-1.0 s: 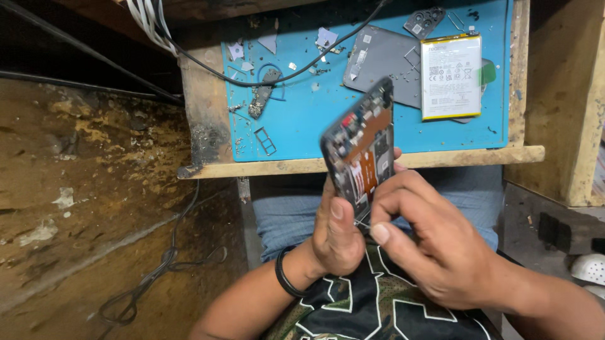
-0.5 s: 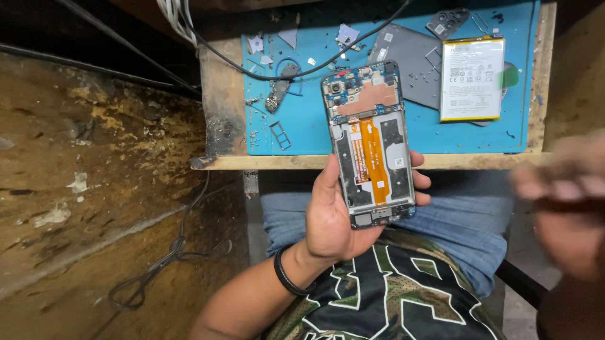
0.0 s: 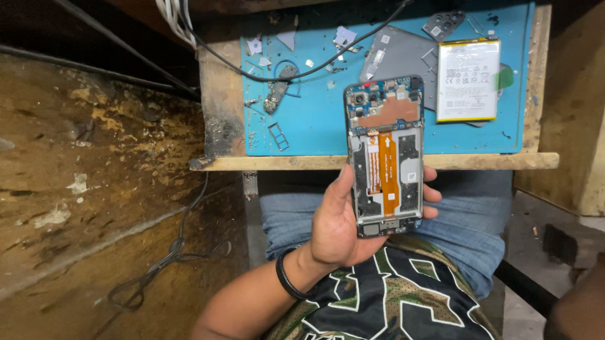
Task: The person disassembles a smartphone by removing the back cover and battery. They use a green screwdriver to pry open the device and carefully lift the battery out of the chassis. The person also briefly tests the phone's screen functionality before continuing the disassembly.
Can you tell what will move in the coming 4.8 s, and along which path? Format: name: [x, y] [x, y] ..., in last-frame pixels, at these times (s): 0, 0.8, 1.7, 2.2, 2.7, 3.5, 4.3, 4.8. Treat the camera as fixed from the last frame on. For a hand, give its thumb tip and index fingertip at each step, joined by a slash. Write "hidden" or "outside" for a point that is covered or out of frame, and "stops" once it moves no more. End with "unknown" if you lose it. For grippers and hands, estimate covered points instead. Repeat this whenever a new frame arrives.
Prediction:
opened smartphone: [385, 157] [409, 176] [381, 149] [377, 152] [416, 99] [422, 97] [416, 102] [421, 101]
thin black pry tool: hidden hidden hidden hidden outside [565, 96] [517, 97] [526, 97]
left hand: [344, 162]/[412, 159] [378, 200]/[410, 166] [346, 168]/[390, 142] [383, 151]/[334, 62] [421, 96]/[433, 33] [451, 86]/[468, 36] [447, 97]/[464, 50] [451, 100]/[467, 51]
right hand: [529, 159]/[534, 159] [422, 182]/[431, 164] [400, 247]/[409, 238] [431, 180]/[431, 158] outside [555, 110]/[561, 86] [499, 83]/[518, 56] [507, 83]/[525, 61]

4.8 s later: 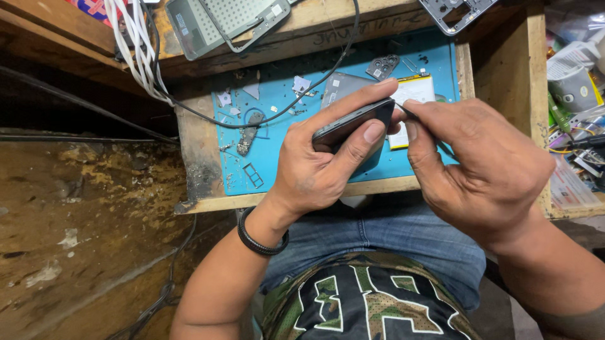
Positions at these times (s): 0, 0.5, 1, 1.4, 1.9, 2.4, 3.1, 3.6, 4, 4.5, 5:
opened smartphone: [354, 135] [360, 135] [358, 147] [357, 149] [367, 177] [376, 180] [368, 184] [361, 189] hidden hidden hidden
thin black pry tool: [423, 127] [435, 133] [446, 144] [433, 161] [429, 179] [423, 193] [407, 208] [404, 194] [401, 184] [391, 179] [394, 166]
left hand: [377, 132]/[382, 94] [389, 145]/[390, 97] [382, 158]/[360, 111] [389, 171]/[382, 134] [387, 181]/[377, 153] [388, 184]/[376, 161] [375, 198]/[364, 170] [373, 199]/[350, 175] [372, 196]/[348, 167] [371, 193]/[352, 159] [369, 182]/[346, 153]
right hand: [409, 117]/[412, 101] [426, 125]/[421, 102] [431, 152]/[425, 131] [422, 168]/[416, 141] [414, 182]/[406, 157] [410, 198]/[408, 170] [398, 214]/[395, 184] [425, 211]/[417, 177] [432, 214]/[410, 176] [426, 210]/[394, 174] [429, 205]/[404, 162]

